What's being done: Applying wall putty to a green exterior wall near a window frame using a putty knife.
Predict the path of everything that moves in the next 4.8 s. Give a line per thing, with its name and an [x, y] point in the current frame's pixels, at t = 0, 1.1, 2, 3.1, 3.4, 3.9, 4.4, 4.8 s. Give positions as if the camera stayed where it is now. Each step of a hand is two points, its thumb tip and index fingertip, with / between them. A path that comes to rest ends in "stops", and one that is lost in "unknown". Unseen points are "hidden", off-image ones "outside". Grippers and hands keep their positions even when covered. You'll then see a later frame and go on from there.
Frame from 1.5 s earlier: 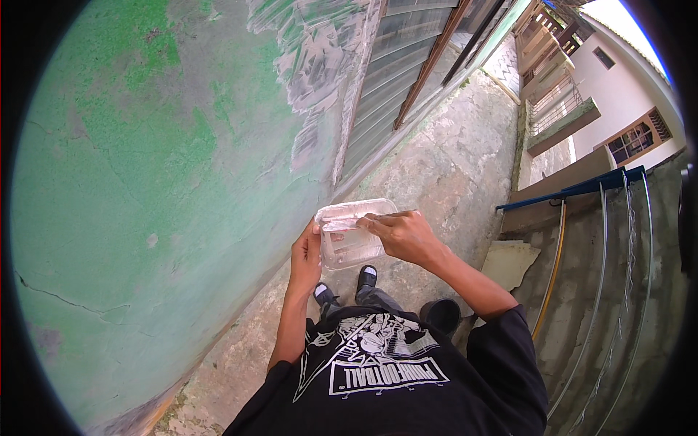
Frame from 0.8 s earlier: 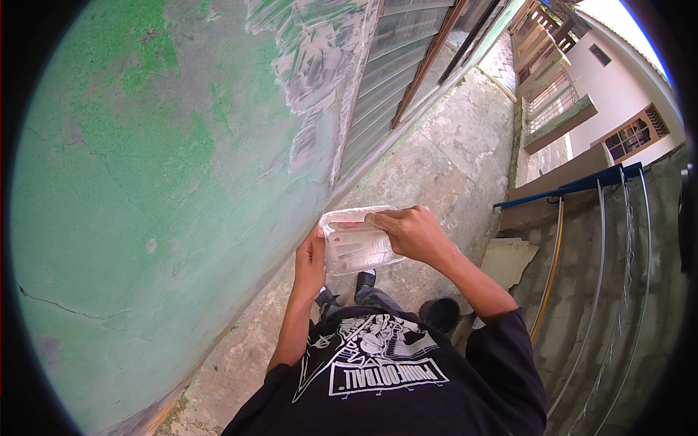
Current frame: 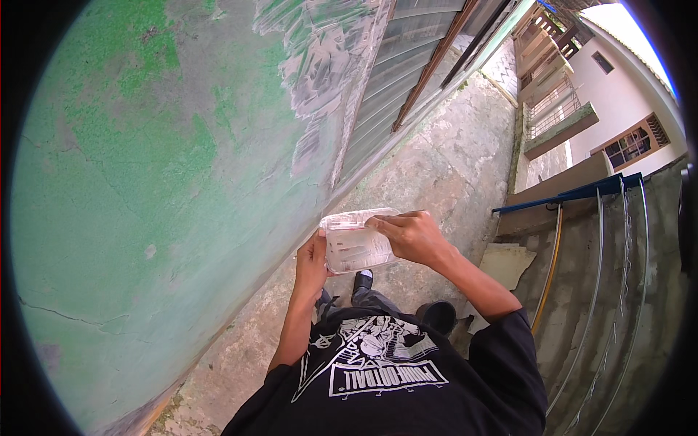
clear plastic putty container: [360, 242] [362, 231] [382, 247] [379, 246] [372, 249] [343, 244] stops
red-stained flat putty scraper: [352, 225] [363, 219] [383, 196] [382, 182] [388, 179] [385, 183] [351, 241] [348, 241]
left hand: [320, 230]/[337, 231] [323, 225]/[327, 211] [345, 230]/[349, 214] [338, 231]/[343, 219] [332, 234]/[338, 223] [298, 238]/[310, 235] [302, 242]/[314, 240] [305, 240]/[311, 230]
right hand: [389, 233]/[372, 220] [396, 227]/[375, 217] [410, 198]/[392, 179] [397, 179]/[390, 168] [403, 176]/[397, 167] [410, 194]/[408, 179] [376, 257]/[359, 246] [373, 255]/[355, 245]

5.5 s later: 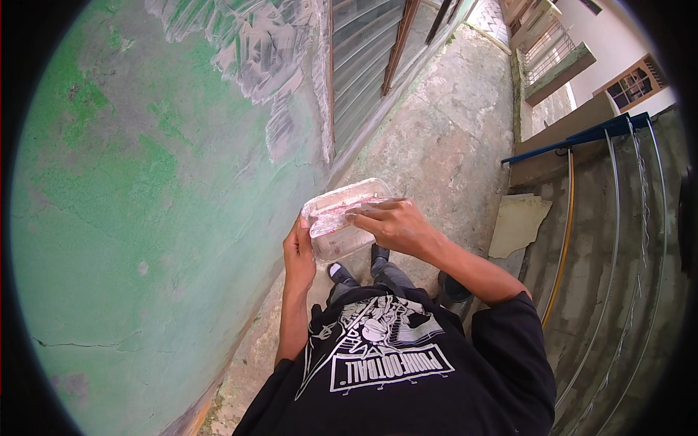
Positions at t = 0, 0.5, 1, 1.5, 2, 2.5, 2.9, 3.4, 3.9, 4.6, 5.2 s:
clear plastic putty container: [348, 220] [357, 221] [355, 211] [348, 193] [362, 204] [364, 208] [363, 208] [362, 208] [328, 213] [288, 264] [286, 297]
red-stained flat putty scraper: [342, 216] [350, 209] [374, 174] [388, 189] [376, 201] [372, 204] [374, 203] [377, 206] [398, 186] [360, 189] [321, 166]
left hand: [303, 221]/[312, 210] [315, 217]/[328, 209] [309, 213]/[325, 206] [340, 228]/[321, 205] [364, 243]/[341, 208] [367, 245]/[339, 208] [365, 247]/[341, 210] [364, 248]/[340, 212] [322, 251]/[307, 224] [273, 294]/[271, 269] [278, 318]/[269, 296]
right hand: [374, 224]/[354, 217] [382, 215]/[369, 210] [404, 186]/[398, 174] [403, 177]/[402, 175] [382, 191]/[384, 187] [378, 194]/[380, 187] [382, 194]/[383, 185] [395, 197]/[390, 186] [423, 192]/[417, 174] [364, 197]/[364, 187] [322, 183]/[325, 169]

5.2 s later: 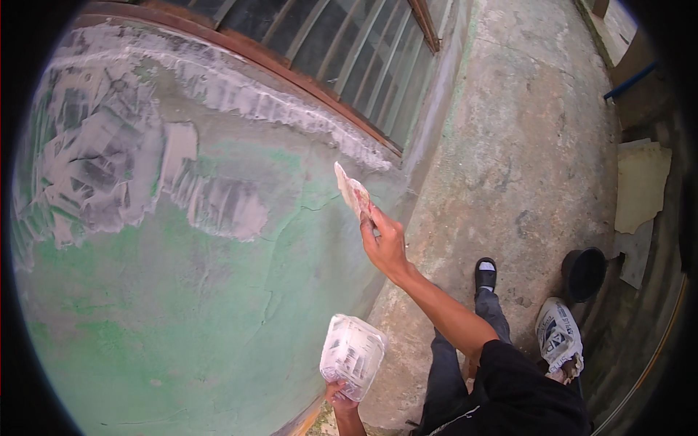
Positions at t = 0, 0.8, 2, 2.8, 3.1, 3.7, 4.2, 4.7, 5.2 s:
red-stained flat putty scraper: [354, 195] [301, 186] [297, 169] [277, 174] [315, 203] [298, 169] [315, 186] [325, 156] [310, 165]
left hand: [338, 384]/[334, 355] [334, 380]/[331, 352] [330, 378]/[328, 357] [324, 376]/[322, 353] [322, 374]/[321, 352] [326, 375]/[324, 355] [324, 375]/[322, 353] [326, 378]/[324, 356] [337, 379]/[333, 357]
right hand: [363, 220]/[361, 199] [318, 217]/[304, 185] [288, 187]/[297, 165] [272, 200]/[283, 166] [320, 211]/[315, 185] [300, 180]/[305, 153] [321, 198]/[316, 173] [330, 169]/[324, 145] [331, 197]/[325, 180]

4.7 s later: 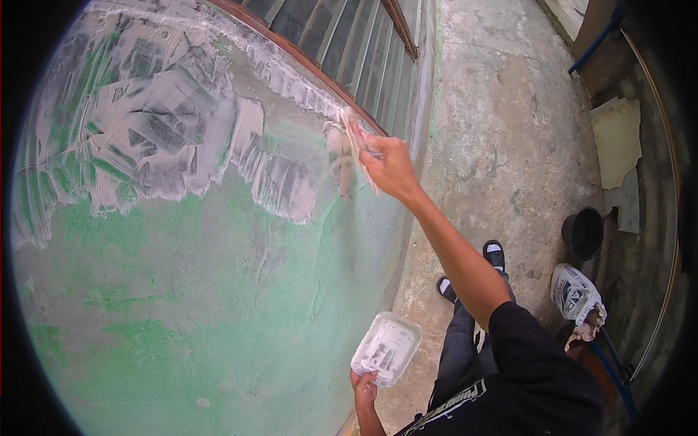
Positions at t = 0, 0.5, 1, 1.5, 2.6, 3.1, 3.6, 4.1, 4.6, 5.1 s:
clear plastic putty container: [386, 349] [396, 345] [407, 345] [407, 301] [390, 347] [392, 347] [390, 346] [400, 336] [396, 343] [396, 337]
red-stained flat putty scraper: [358, 144] [352, 147] [349, 144] [360, 140] [313, 172] [368, 145] [318, 149] [365, 191] [346, 184] [327, 204]
left hand: [373, 374]/[366, 353] [385, 372]/[376, 351] [395, 370]/[387, 350] [376, 317]/[387, 304] [362, 355]/[370, 348] [363, 354]/[372, 347] [363, 352]/[371, 346] [373, 340]/[379, 335] [371, 348]/[378, 343] [372, 339]/[378, 334]
right hand: [364, 154]/[355, 135] [374, 173]/[368, 159] [366, 172]/[350, 146] [375, 162]/[367, 144] [312, 195]/[314, 170] [365, 161]/[369, 144] [315, 177]/[316, 150] [377, 220]/[371, 189] [351, 201]/[350, 175] [340, 233]/[333, 203]

